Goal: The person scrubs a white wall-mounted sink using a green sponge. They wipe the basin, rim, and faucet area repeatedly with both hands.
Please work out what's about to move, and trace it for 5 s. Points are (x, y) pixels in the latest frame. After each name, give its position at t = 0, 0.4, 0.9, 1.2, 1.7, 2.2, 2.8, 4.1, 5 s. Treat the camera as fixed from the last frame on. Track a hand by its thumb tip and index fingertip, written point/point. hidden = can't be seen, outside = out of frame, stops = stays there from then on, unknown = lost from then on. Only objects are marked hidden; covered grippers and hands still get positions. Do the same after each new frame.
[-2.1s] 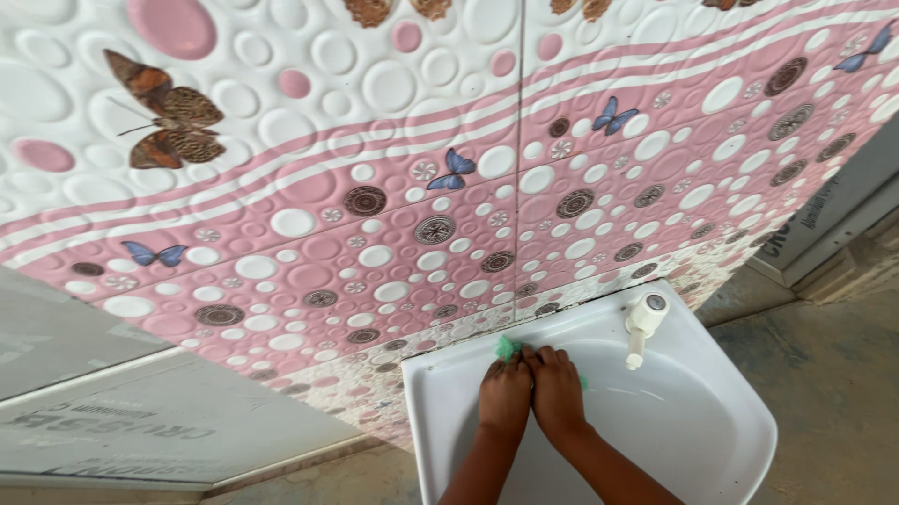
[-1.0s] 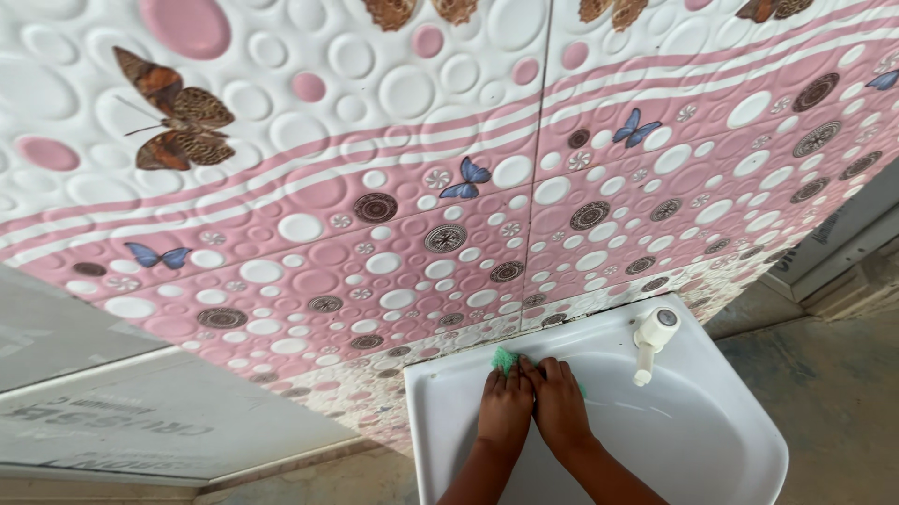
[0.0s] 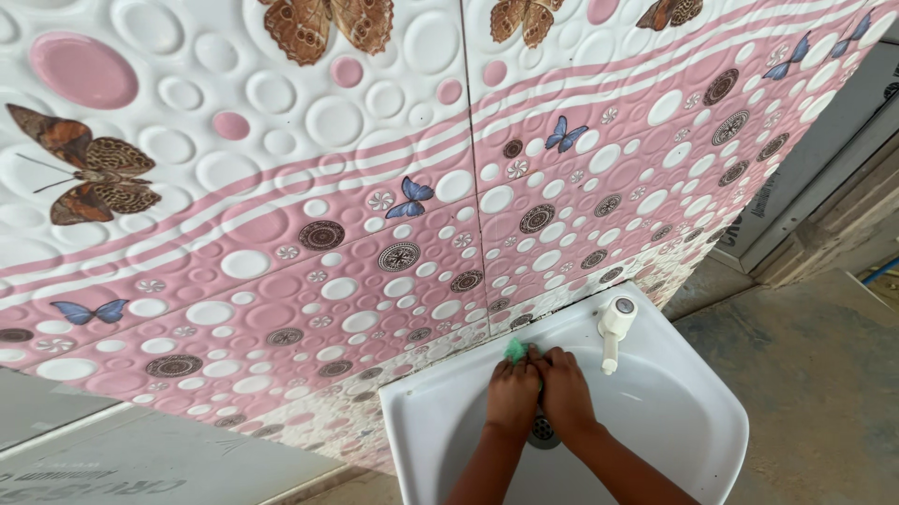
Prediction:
green scrubbing sponge: (517, 351) (466, 384) (456, 401) (477, 371) (532, 347) (523, 351) (459, 402) outside outside
left hand: (527, 380)/(529, 376) (483, 407)/(487, 397) (475, 427)/(475, 410) (496, 396)/(494, 379) (546, 373)/(545, 359) (530, 382)/(536, 379) (471, 427)/(477, 424) outside outside
right hand: (539, 370)/(534, 362) (488, 395)/(480, 379) (486, 421)/(469, 390) (509, 395)/(496, 364) (559, 376)/(551, 342) (546, 386)/(540, 348) (489, 427)/(474, 394) (598, 495)/(577, 491) outside

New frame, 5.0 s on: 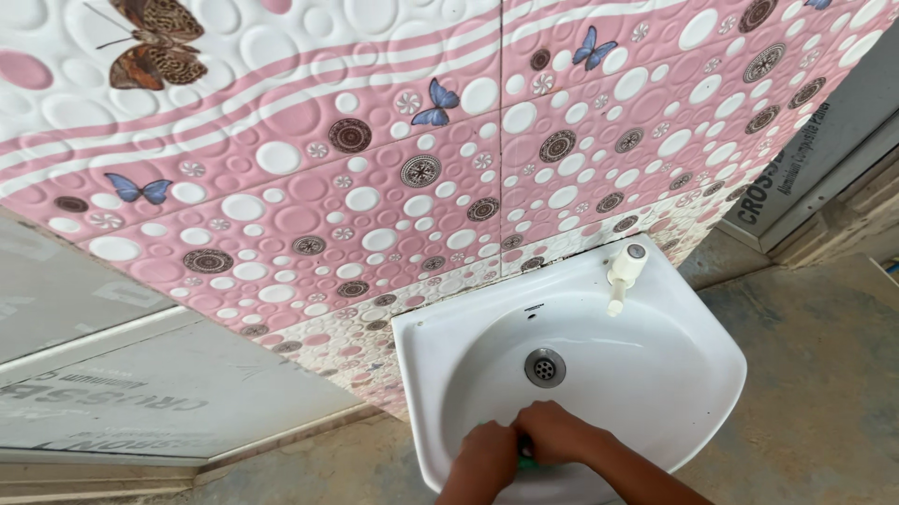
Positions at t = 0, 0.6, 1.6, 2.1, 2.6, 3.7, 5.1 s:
green scrubbing sponge: (527, 457) (611, 439) (644, 310) (639, 291) (649, 301) (638, 281) hidden
left hand: (503, 459)/(504, 456) (608, 469)/(594, 460) (686, 383)/(640, 317) (686, 359)/(642, 302) (676, 356)/(644, 300) (659, 345)/(637, 292) (586, 452)/(583, 450)
right hand: (530, 449)/(527, 448) (624, 428)/(616, 432) (669, 322)/(645, 309) (659, 293)/(641, 287) (669, 290)/(648, 285) (651, 272)/(635, 255) (599, 430)/(599, 427)

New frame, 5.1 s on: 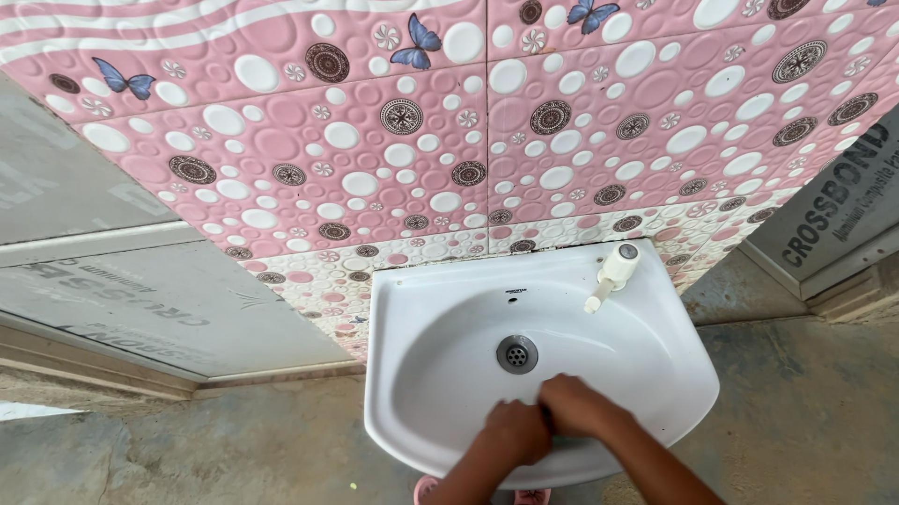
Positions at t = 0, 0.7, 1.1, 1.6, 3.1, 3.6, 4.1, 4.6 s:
green scrubbing sponge: hidden (581, 389) (565, 397) (519, 418) (488, 415) (479, 359) (479, 350) (529, 411)
left hand: (536, 440)/(535, 439) (576, 410)/(573, 412) (563, 406)/(542, 416) (504, 432)/(497, 429) (468, 438)/(466, 435) (475, 396)/(486, 364) (481, 388)/(483, 364) (511, 428)/(511, 427)
right hand: (552, 421)/(554, 418) (600, 385)/(582, 378) (574, 406)/(560, 388) (529, 422)/(514, 407) (501, 412)/(490, 401) (505, 361)/(503, 362) (502, 348)/(499, 351) (544, 404)/(531, 396)

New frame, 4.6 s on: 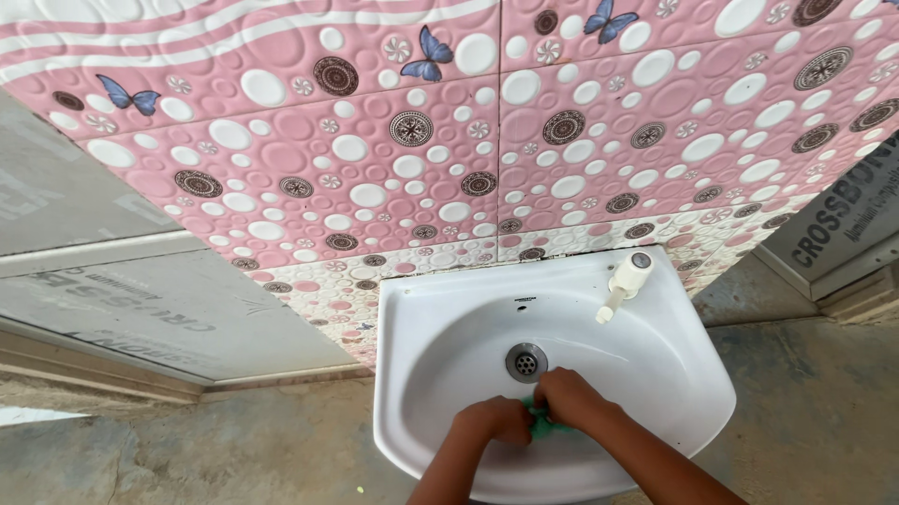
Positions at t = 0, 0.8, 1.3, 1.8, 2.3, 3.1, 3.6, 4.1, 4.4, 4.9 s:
green scrubbing sponge: (539, 422) (551, 344) (516, 340) (483, 384) (463, 366) (480, 324) (459, 316) (532, 291) (478, 305) (459, 315)
left hand: (521, 439)/(521, 438) (561, 386)/(560, 355) (531, 371)/(520, 347) (491, 421)/(489, 412) (469, 410)/(465, 375) (479, 371)/(485, 329) (473, 363)/(469, 320) (536, 337)/(540, 298) (492, 353)/(489, 308) (477, 365)/(472, 318)
right hand: (554, 414)/(541, 406) (578, 351)/(577, 353) (539, 341)/(536, 341) (503, 386)/(503, 384) (481, 388)/(469, 358) (487, 356)/(494, 315) (488, 354)/(475, 309) (543, 331)/(550, 288) (505, 350)/(495, 297) (493, 353)/(479, 308)

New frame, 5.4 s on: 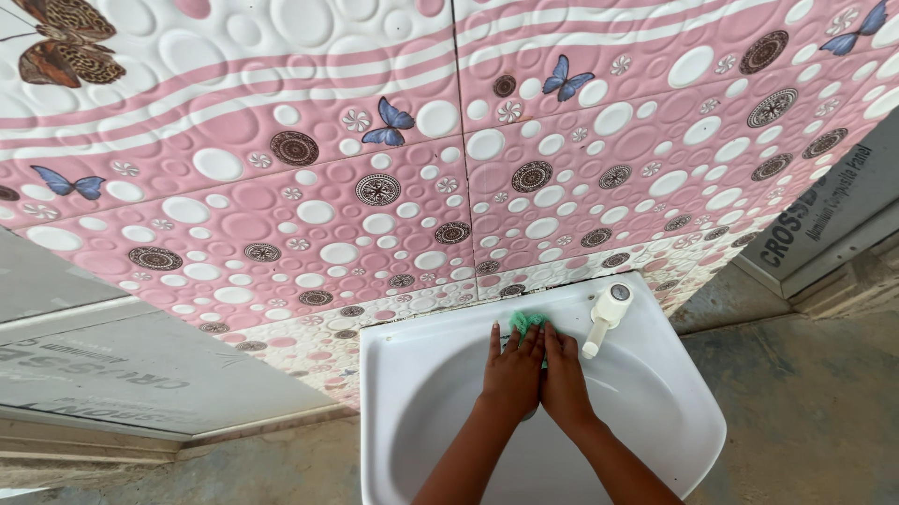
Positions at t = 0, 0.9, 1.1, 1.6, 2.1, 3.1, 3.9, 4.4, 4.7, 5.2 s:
green scrubbing sponge: (528, 324) (435, 359) (455, 345) (547, 321) (492, 330) (424, 451) (497, 402) (503, 406) (508, 393) (497, 397)
left hand: (536, 373)/(541, 330) (458, 413)/(446, 360) (472, 400)/(468, 348) (538, 374)/(557, 328) (480, 378)/(498, 336) (429, 471)/(433, 454) (488, 454)/(497, 441) (493, 458)/(507, 441) (498, 442)/(513, 423) (484, 442)/(508, 406)
right hand: (545, 363)/(550, 322) (472, 391)/(449, 348) (490, 384)/(473, 336) (553, 373)/(569, 322) (505, 380)/(510, 327) (435, 486)/(422, 468) (508, 410)/(503, 409) (518, 410)/(517, 410) (527, 402)/(527, 400) (520, 405)/(516, 404)

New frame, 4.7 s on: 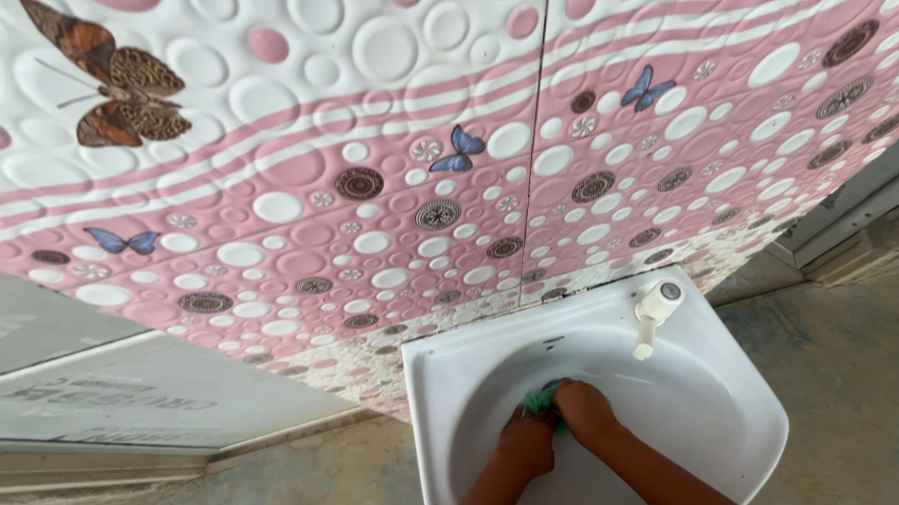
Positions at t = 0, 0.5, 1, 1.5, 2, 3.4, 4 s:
green scrubbing sponge: (544, 400) (533, 405) (546, 434) (558, 446) (532, 501) outside (699, 481)
left hand: (539, 451)/(551, 429) (525, 452)/(545, 413) (526, 463)/(548, 438) (537, 464)/(560, 448) (507, 494)/(525, 495) outside outside/(690, 489)
right hand: (566, 408)/(565, 406) (559, 412)/(554, 411) (570, 438)/(560, 431) (584, 442)/(570, 437) (541, 501)/(539, 493) outside (717, 489)/(710, 480)

